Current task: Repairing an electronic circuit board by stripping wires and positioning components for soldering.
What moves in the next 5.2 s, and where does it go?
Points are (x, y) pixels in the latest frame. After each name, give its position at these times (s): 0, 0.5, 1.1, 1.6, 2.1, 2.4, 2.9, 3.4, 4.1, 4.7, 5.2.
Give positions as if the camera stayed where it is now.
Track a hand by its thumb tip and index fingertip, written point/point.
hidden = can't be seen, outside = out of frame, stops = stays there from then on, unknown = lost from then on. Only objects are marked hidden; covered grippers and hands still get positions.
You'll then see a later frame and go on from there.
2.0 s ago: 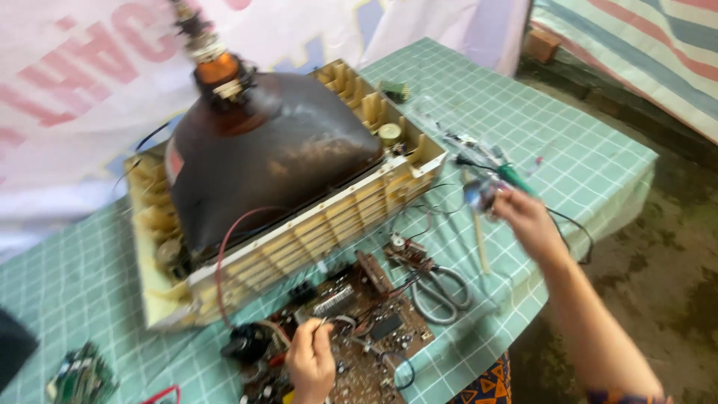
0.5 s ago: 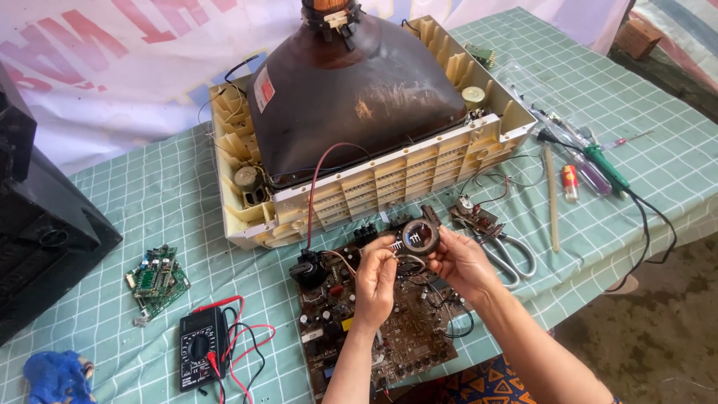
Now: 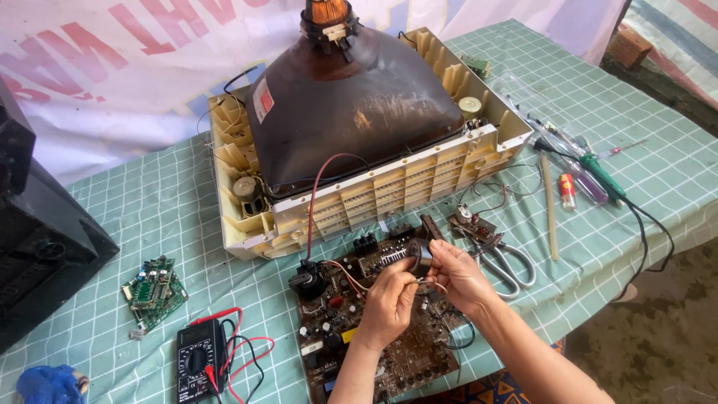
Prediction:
thin white wire: (420, 282) (414, 278) (419, 281) (415, 277) (414, 276) (417, 278) (416, 277) (419, 277) (417, 282) (402, 277) (394, 271)
left hand: (418, 281)/(414, 282) (412, 280)/(409, 280) (418, 282)/(414, 283) (414, 281)/(410, 281) (408, 278)/(410, 278) (413, 277)/(413, 280) (415, 276)/(413, 278) (417, 276)/(419, 280) (415, 281)/(416, 285) (392, 282)/(397, 288) (379, 272)/(388, 277)
right hand: (434, 246)/(431, 249) (422, 263)/(418, 229) (433, 245)/(424, 233) (424, 271)/(418, 231) (425, 260)/(421, 231) (425, 255)/(422, 229) (422, 257)/(421, 245) (428, 253)/(433, 258) (444, 244)/(429, 255) (427, 264)/(413, 249) (430, 274)/(425, 265)

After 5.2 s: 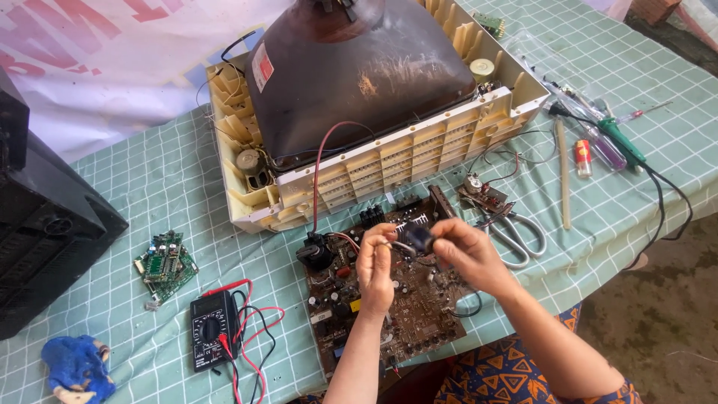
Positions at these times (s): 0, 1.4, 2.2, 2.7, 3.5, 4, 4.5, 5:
thin white wire: (399, 245) (423, 255) stops
left hand: (384, 246)/(393, 250) (423, 255)/(422, 257) (422, 255)/(422, 258) (421, 254)/(421, 257) (425, 255)/(421, 258) (420, 255)/(422, 259) (415, 255)/(417, 258) (416, 260)/(418, 261)
right hand: (436, 247)/(431, 238) (428, 229)/(432, 228) (431, 239)/(436, 241) (425, 232)/(426, 230) (428, 237)/(431, 238) (431, 237)/(430, 237) (425, 237)/(421, 225) (435, 266)/(432, 248)

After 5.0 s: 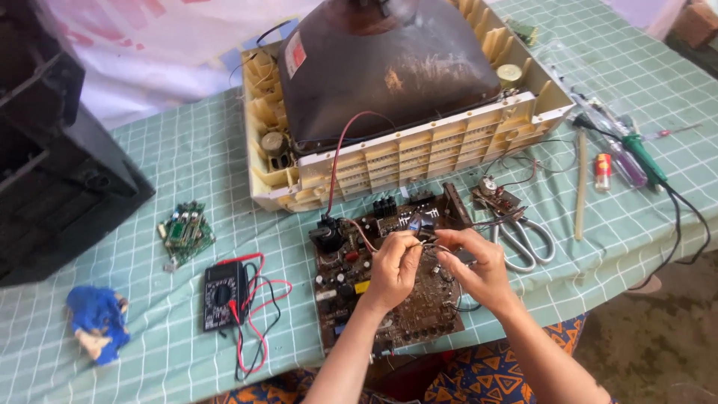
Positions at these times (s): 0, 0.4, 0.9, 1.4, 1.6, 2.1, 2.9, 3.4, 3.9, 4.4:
black electrical tape roll: (424, 232) (416, 243) (420, 248) (406, 244) (412, 246) (419, 247) (422, 292) (414, 293) (414, 289) (421, 290)
thin white wire: (426, 244) (428, 256) (425, 263) (424, 263) (424, 263) (425, 262) (411, 256) (409, 262) (406, 263) (407, 257)
left hand: (419, 245)/(420, 247) (423, 257)/(424, 256) (413, 262)/(418, 264) (417, 266)/(418, 266) (419, 267)/(419, 265) (418, 263)/(422, 263) (402, 265)/(409, 267) (401, 266)/(407, 267) (398, 264)/(405, 262) (396, 264)/(403, 264)
right hand: (436, 254)/(435, 236) (430, 261)/(429, 249) (430, 257)/(429, 240) (426, 250)/(425, 246) (427, 252)/(427, 251) (429, 252)/(429, 253) (427, 278)/(428, 284) (420, 283)/(419, 288) (418, 275)/(411, 274) (428, 271)/(426, 272)

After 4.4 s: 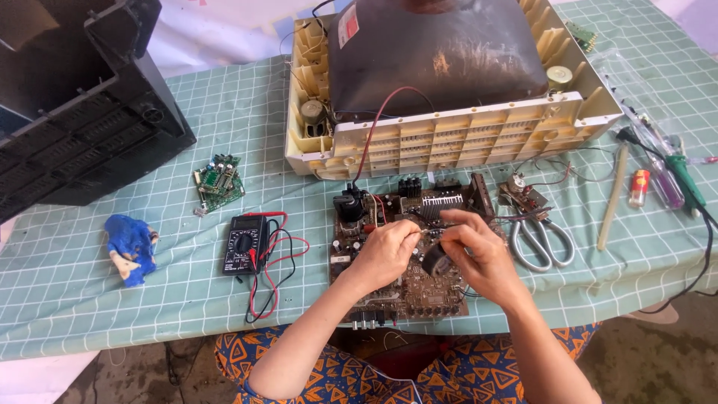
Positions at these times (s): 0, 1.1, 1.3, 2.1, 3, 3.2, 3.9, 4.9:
black electrical tape roll: (435, 260) (429, 257) (430, 257) (433, 252) (430, 262) (427, 276) (431, 247) (430, 247)
left hand: (415, 234)/(421, 237) (416, 239)/(427, 242) (418, 233)/(429, 237) (426, 234)/(433, 227) (426, 226)/(429, 228) stops
right hand: (445, 244)/(443, 245) (441, 241)/(440, 246) (441, 238)/(441, 244) (447, 237)/(446, 241) (437, 255)/(436, 255) (433, 261)/(430, 261) (430, 240)/(432, 242) (433, 235)/(433, 237)

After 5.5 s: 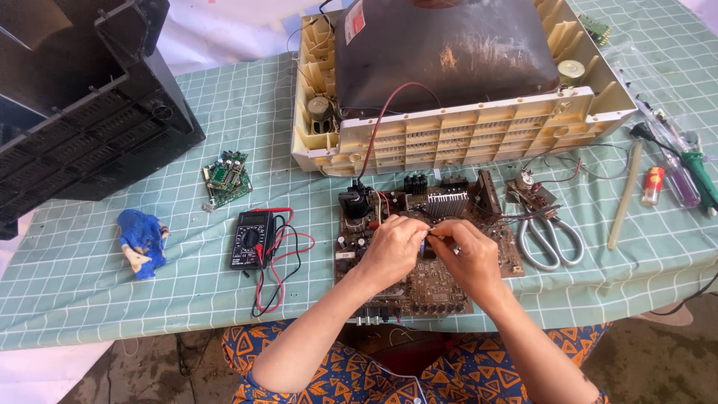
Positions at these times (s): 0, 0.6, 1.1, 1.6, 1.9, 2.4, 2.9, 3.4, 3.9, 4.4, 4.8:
black electrical tape roll: (429, 247) (425, 254) (429, 257) (429, 259) (434, 253) (431, 254) (432, 251) (432, 252) (433, 257) (432, 218) (432, 218)
thin white wire: (429, 231) (432, 231) (429, 234) (433, 233) (432, 234) (428, 238) (434, 237) (434, 239) (437, 246) (432, 238) (431, 238)
left hand: (421, 229)/(428, 228) (420, 233)/(428, 234) (419, 238)/(427, 239) (425, 238)/(429, 227) (423, 237)/(425, 242) (419, 240)/(421, 249) (424, 238)/(427, 232) (424, 240)/(426, 235) (426, 245)/(429, 241) (428, 242)/(425, 234) (424, 238)/(425, 241)
right hand: (433, 236)/(436, 234) (436, 235)/(437, 225) (436, 238)/(434, 237) (439, 237)/(440, 240) (440, 235)/(440, 235) (437, 241)/(436, 238) (440, 238)/(443, 234) (448, 238)/(448, 234) (432, 229)/(447, 257) (439, 218)/(438, 227) (437, 220)/(437, 229)

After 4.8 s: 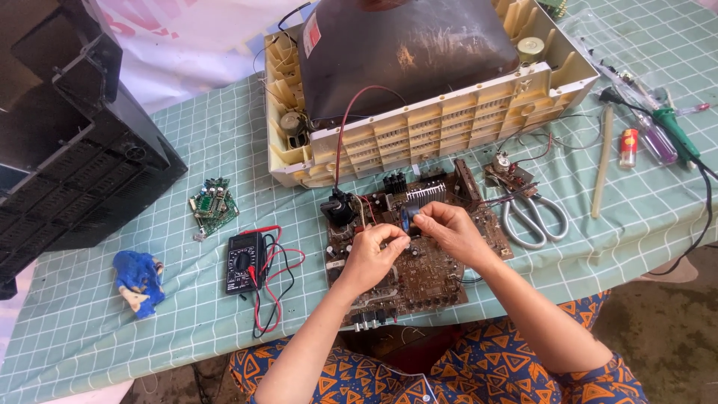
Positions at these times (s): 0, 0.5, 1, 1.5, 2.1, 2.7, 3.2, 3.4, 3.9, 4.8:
black electrical tape roll: (411, 218) (407, 216) (410, 219) (425, 217) (421, 223) (424, 238) (422, 270) (421, 273) (418, 272) hidden
right hand: (415, 219)/(418, 228) (411, 224)/(416, 230) (415, 233)/(419, 236) (436, 233)/(435, 237) (431, 234)/(428, 234) (434, 255)/(429, 252) (431, 294)/(433, 289) (430, 296)/(432, 292) (428, 296)/(427, 289) (440, 272)/(437, 260)

